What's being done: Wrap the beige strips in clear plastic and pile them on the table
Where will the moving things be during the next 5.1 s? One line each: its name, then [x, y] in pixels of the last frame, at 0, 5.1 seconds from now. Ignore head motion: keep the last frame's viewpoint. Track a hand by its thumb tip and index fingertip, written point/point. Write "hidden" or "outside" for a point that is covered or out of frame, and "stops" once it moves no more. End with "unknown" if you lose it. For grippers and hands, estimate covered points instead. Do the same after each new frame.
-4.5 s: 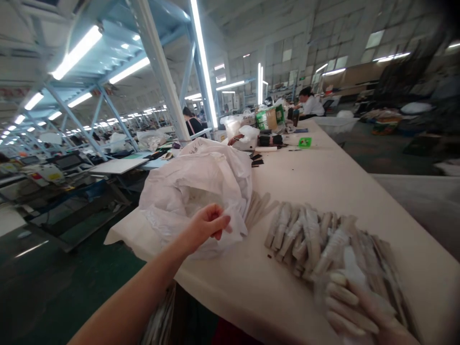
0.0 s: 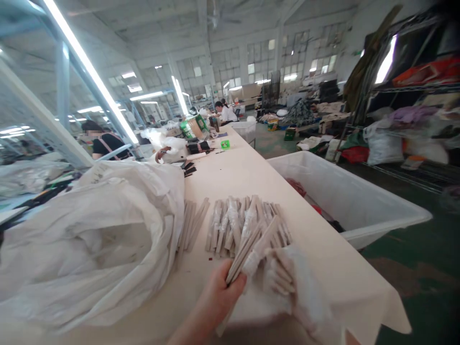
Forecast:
bundle of beige strips: [236, 271] [259, 251]
clear plastic wrap: [291, 273] [340, 235]
left hand: [242, 275]/[238, 280] [262, 249]/[270, 263]
right hand: [276, 255]/[273, 260] [338, 226]/[341, 239]

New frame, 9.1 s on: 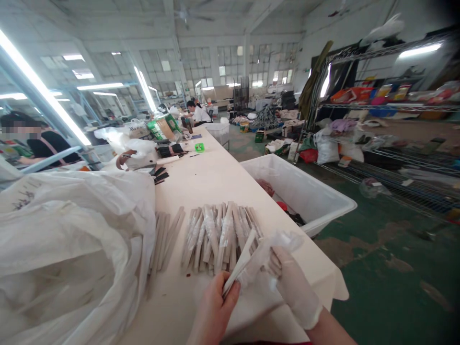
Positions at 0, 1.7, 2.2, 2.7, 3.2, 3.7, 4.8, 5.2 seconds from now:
bundle of beige strips: [237, 271] [251, 282] [251, 280] [251, 278] [242, 268] [237, 260] [235, 261] [235, 283]
clear plastic wrap: [270, 251] hidden [260, 302] [251, 325] [263, 277] [275, 270] [269, 269] [279, 259]
left hand: [238, 282]/[236, 291] [240, 298]/[254, 273] [232, 288]/[246, 280] [248, 282]/[253, 283] [246, 281]/[244, 288] [247, 271]/[245, 275] [243, 270]/[241, 268] [239, 288]/[243, 295]

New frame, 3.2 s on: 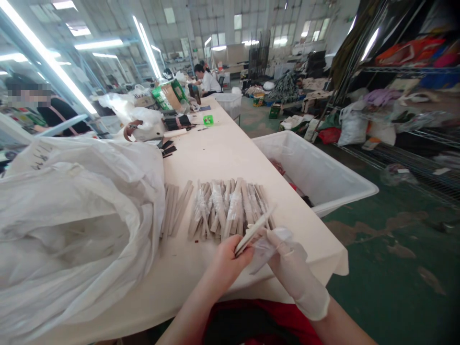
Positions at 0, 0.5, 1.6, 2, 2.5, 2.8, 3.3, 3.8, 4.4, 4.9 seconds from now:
bundle of beige strips: [248, 238] [244, 230] [242, 231] [240, 250] [248, 256] [246, 251] [253, 236] [250, 247] [254, 243] [252, 249]
clear plastic wrap: [270, 247] [284, 242] [277, 241] [288, 232] [297, 230] [292, 230] [285, 239] [283, 239] [285, 244] [274, 240]
left hand: [251, 250]/[249, 255] [254, 241]/[251, 244] [249, 240]/[247, 238] [244, 255]/[247, 260] [250, 266]/[254, 273] [249, 260]/[252, 268] [241, 252]/[235, 264] [241, 258]/[233, 268] [249, 256]/[245, 266] [243, 261]/[237, 269]
right hand: [265, 231]/[256, 227] [265, 241]/[252, 233] [265, 228]/[269, 240] [277, 219]/[280, 228] [282, 216]/[280, 222] [270, 227]/[266, 226] [256, 239]/[249, 235] [274, 222]/[266, 228] [259, 235]/[255, 238] [265, 225]/[255, 225]

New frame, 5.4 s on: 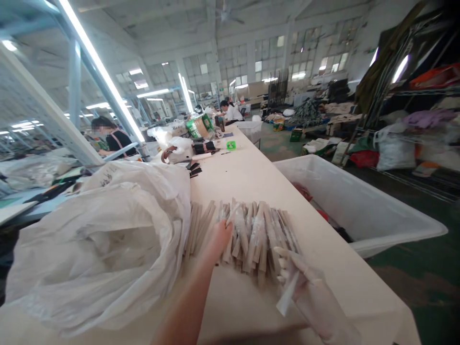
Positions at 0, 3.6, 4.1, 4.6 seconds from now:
bundle of beige strips: [230, 228] [244, 227] stops
bundle of beige strips: hidden [267, 287] [282, 291] [283, 292]
clear plastic wrap: [291, 280] hidden [304, 284] [301, 276]
left hand: [230, 224]/[231, 232] [281, 273]/[278, 269] [280, 281]/[287, 280] [278, 281]/[286, 279]

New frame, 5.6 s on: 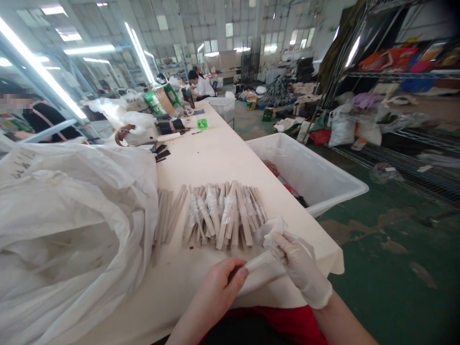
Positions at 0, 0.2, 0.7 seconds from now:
bundle of beige strips: [253, 265] [252, 259] [251, 252]
left hand: [245, 270]/[249, 272] [243, 265]/[247, 267] [243, 262]/[244, 257]

